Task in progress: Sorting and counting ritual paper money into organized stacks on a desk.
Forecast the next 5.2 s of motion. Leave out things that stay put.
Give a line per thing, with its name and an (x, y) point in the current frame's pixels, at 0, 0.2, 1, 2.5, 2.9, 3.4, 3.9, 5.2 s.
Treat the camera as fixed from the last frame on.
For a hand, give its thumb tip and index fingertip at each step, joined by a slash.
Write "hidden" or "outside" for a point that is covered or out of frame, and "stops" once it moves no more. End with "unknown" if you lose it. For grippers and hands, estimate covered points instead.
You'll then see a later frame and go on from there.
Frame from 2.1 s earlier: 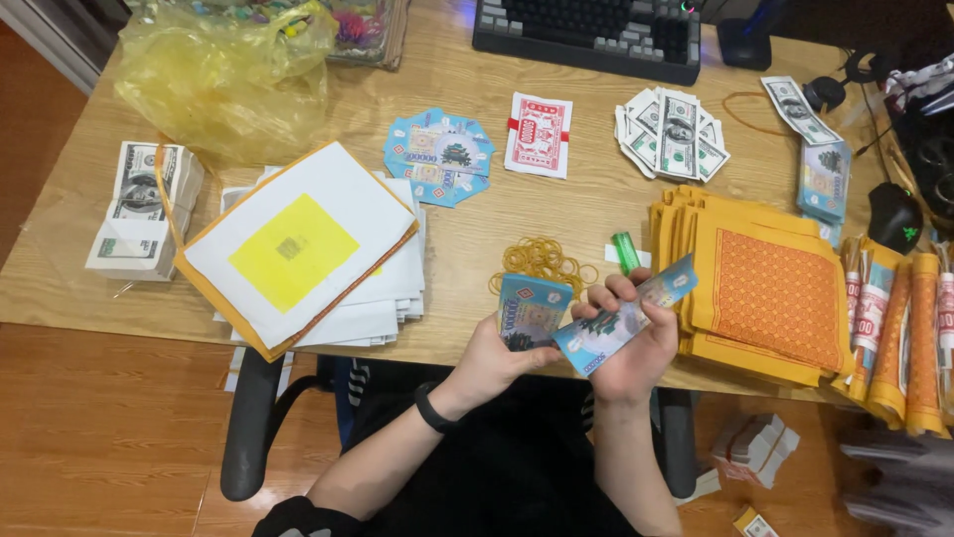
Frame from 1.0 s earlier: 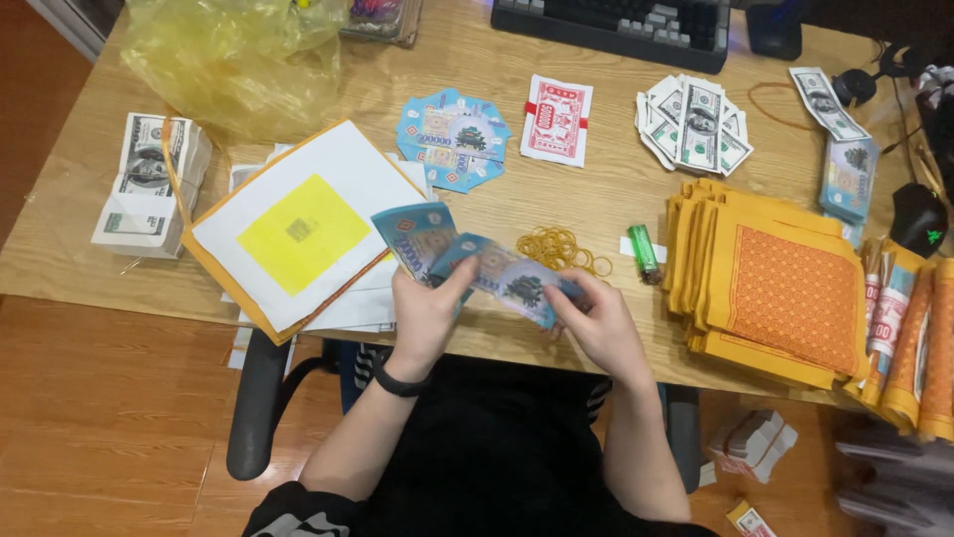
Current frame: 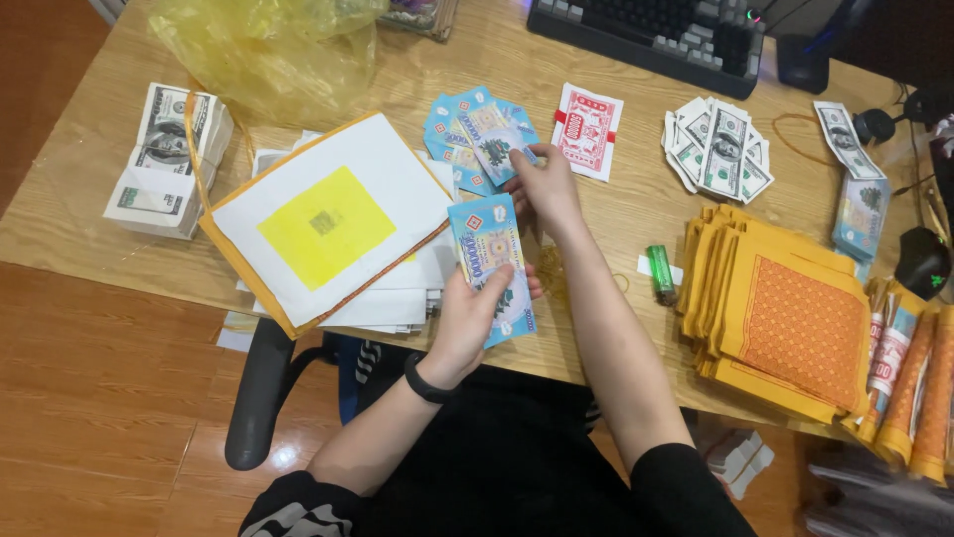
thick stack of blue paper money: (490, 265) (495, 270) (538, 301) (528, 283) (534, 295) (550, 306) (546, 308) (568, 327)
small bunch of blue paper money: hidden hidden (629, 313) (571, 326) (579, 318) (614, 317) (675, 329) (647, 344)
left hand: (512, 267)/(511, 259) (519, 268)/(516, 262) (560, 300)/(562, 299) (582, 319)/(569, 302) (575, 301)/(569, 298) (589, 320)/(577, 309) (569, 309)/(578, 322) (588, 356)/(592, 334)
right hand: (511, 150)/(526, 153) (530, 153)/(543, 150) (651, 316)/(649, 319) (596, 309)/(604, 307) (597, 302)/(599, 309) (597, 308)/(616, 303) (677, 333)/(652, 304) (631, 360)/(625, 306)

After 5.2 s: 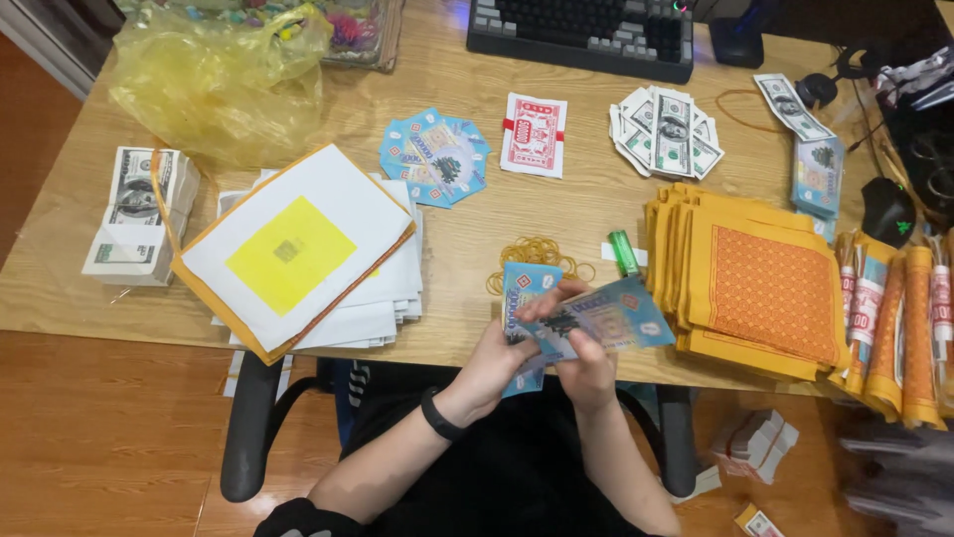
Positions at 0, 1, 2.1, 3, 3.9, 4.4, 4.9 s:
thick stack of blue paper money: (525, 316) (462, 290) (494, 288) (499, 303) (480, 286) (492, 292) (488, 292)
small bunch of blue paper money: (599, 321) (555, 219) (445, 156) stops
small bunch of blue paper money: hidden hidden hidden (563, 296) (525, 319) (552, 307) (537, 309)
left hand: (547, 342)/(549, 319) (475, 275)/(485, 272) (516, 289)/(520, 289) (511, 290)/(518, 290) (533, 314)/(525, 298) (526, 299)/(520, 292) (546, 316)/(533, 298)
right hand: (575, 334)/(564, 285) (588, 218)/(591, 224) (520, 118)/(524, 119) (578, 289)/(583, 282) (538, 296)/(542, 297) (573, 293)/(572, 292) (538, 297)/(546, 294)

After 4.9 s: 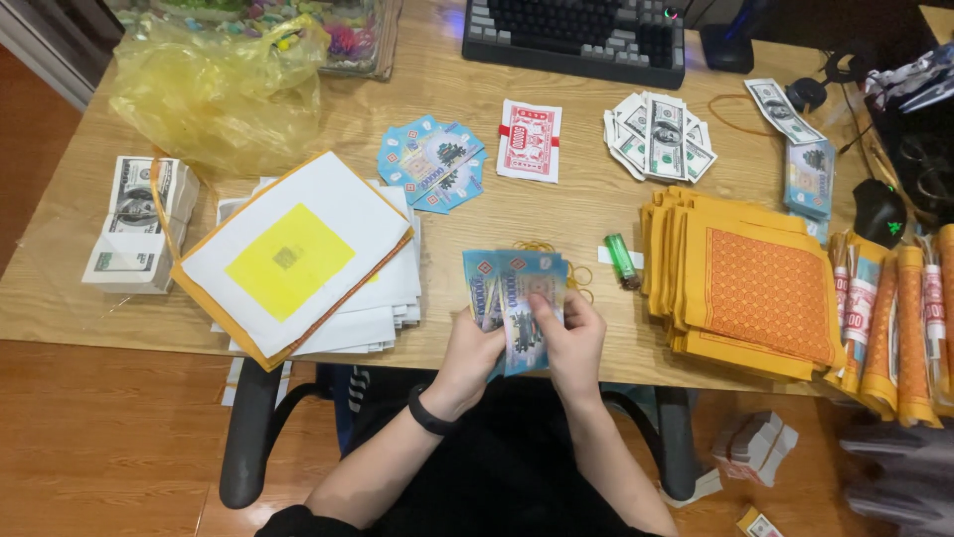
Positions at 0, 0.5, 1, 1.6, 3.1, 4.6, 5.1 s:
thick stack of blue paper money: (481, 292) (488, 296) (498, 299) (522, 310) (476, 291) (491, 296) (492, 298)
small bunch of blue paper money: (531, 309) (558, 297) (604, 293) (616, 337) (516, 321) (435, 160) (435, 160)
left hand: (539, 315)/(526, 298) (528, 300)/(517, 290) (529, 308)/(523, 300) (550, 334)/(549, 320) (518, 320)/(498, 292) (518, 299)/(515, 293) (546, 325)/(528, 304)
right hand: (531, 297)/(539, 293) (550, 289)/(565, 276) (606, 287)/(598, 269) (594, 333)/(611, 296) (521, 344)/(513, 327) (501, 142)/(511, 140) (530, 311)/(534, 300)

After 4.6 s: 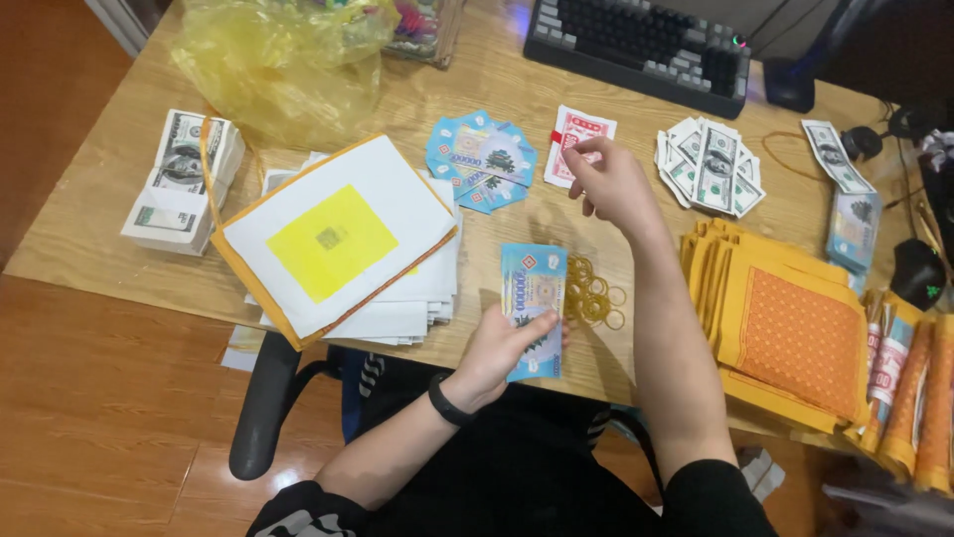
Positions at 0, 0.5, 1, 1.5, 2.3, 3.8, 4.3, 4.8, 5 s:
thick stack of blue paper money: (532, 309) (535, 312) (543, 306) (529, 303) (526, 306) (562, 337) stops
small bunch of blue paper money: hidden (566, 332) (593, 349) (579, 342) (568, 353) (654, 367) stops
left hand: (561, 316)/(556, 309) (589, 348)/(570, 323) (573, 323)/(568, 320) (574, 330)/(565, 323) (578, 350)/(566, 331) (592, 380)/(588, 346) (593, 388)/(592, 356) (605, 372)/(600, 340) (605, 366)/(599, 339)
right hand: (566, 155)/(574, 153) (569, 330)/(574, 319) (609, 332)/(612, 329) (593, 320)/(598, 313) (569, 331)/(579, 320) (619, 370)/(629, 324) (607, 366)/(600, 324) (606, 365)/(604, 320) (610, 361)/(614, 321)

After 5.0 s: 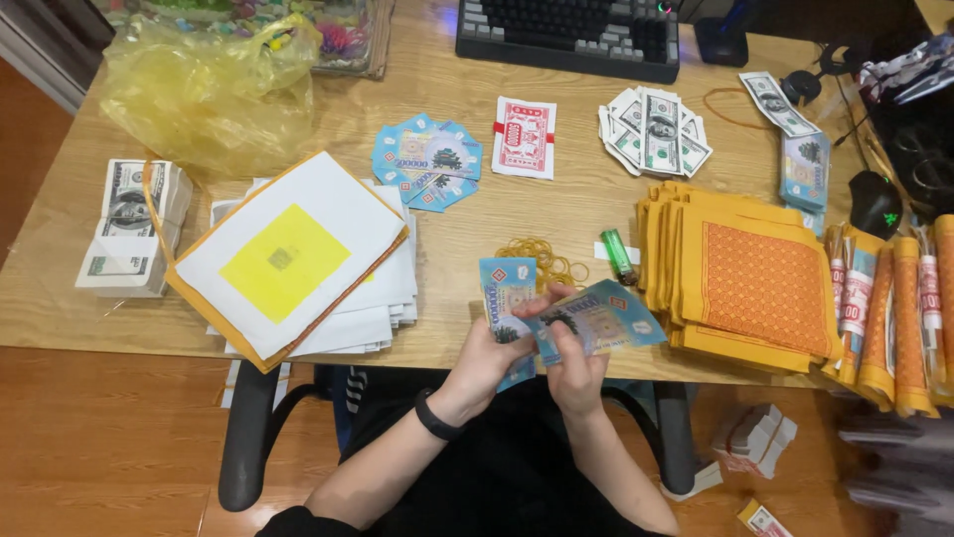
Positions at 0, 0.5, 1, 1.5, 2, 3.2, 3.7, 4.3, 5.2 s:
thick stack of blue paper money: (508, 309) (508, 306) (451, 281) (412, 276) (490, 296) (475, 283) (498, 297) (485, 285) (479, 285)
small bunch of blue paper money: (595, 322) (599, 317) (527, 307) (510, 279) (455, 140) (423, 155) stops
small bunch of blue paper money: hidden hidden hidden hidden hidden hidden (533, 320) (542, 322) (548, 303)
left hand: (553, 333)/(544, 308) (556, 332)/(547, 308) (508, 317)/(489, 276) (451, 270)/(435, 253) (503, 300)/(521, 305) (500, 286)/(499, 281) (541, 315)/(538, 300) (515, 291)/(509, 290) (512, 285)/(507, 285)
right hand: (556, 327)/(556, 289) (555, 319)/(555, 287) (520, 332)/(519, 352) (551, 279)/(560, 291) (482, 109)/(489, 116) (518, 211)/(506, 198) (529, 300)/(528, 291) (543, 298)/(549, 285) (551, 287)/(558, 285)

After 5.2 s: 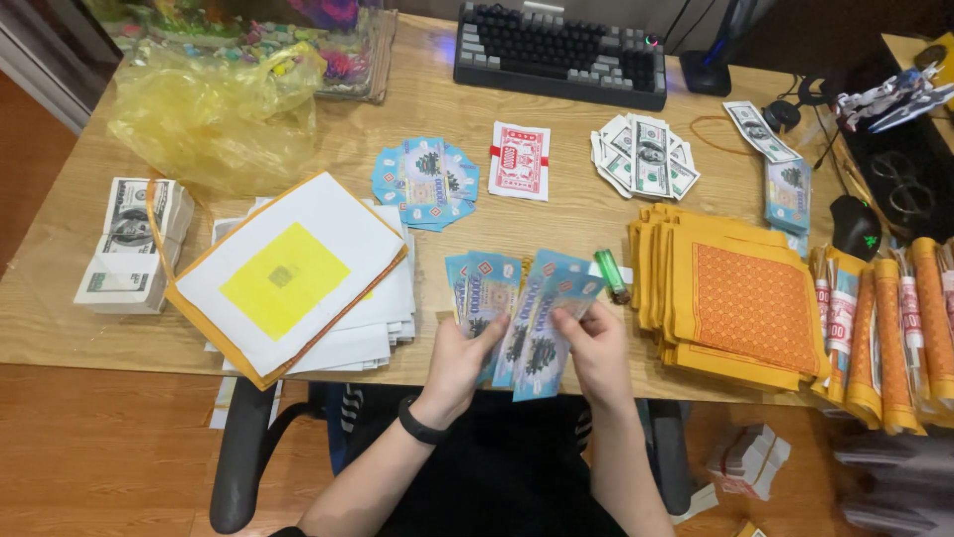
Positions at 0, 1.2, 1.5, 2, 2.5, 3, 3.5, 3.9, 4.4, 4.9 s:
thick stack of blue paper money: (481, 306) (490, 310) (495, 312) (517, 330) (524, 332) (524, 329) (524, 330) (502, 315) (450, 293) (394, 282)
small bunch of blue paper money: (549, 324) (564, 320) (587, 317) (616, 351) (596, 371) (599, 368) (608, 347) (612, 352) (511, 351) (498, 305)
left hand: (515, 306)/(509, 306) (524, 318)/(515, 313) (514, 313)/(518, 316) (548, 353)/(544, 336) (547, 359)/(542, 338) (549, 356)/(547, 341) (546, 359)/(544, 340) (533, 332)/(531, 327) (489, 315)/(479, 297) (452, 298)/(426, 284)
right hand: (551, 308)/(558, 306) (564, 304)/(572, 300) (590, 310)/(567, 295) (587, 356)/(605, 310) (557, 379)/(547, 342) (559, 387)/(549, 344) (578, 370)/(568, 320) (571, 353)/(556, 328) (514, 368)/(498, 324) (532, 318)/(531, 321)

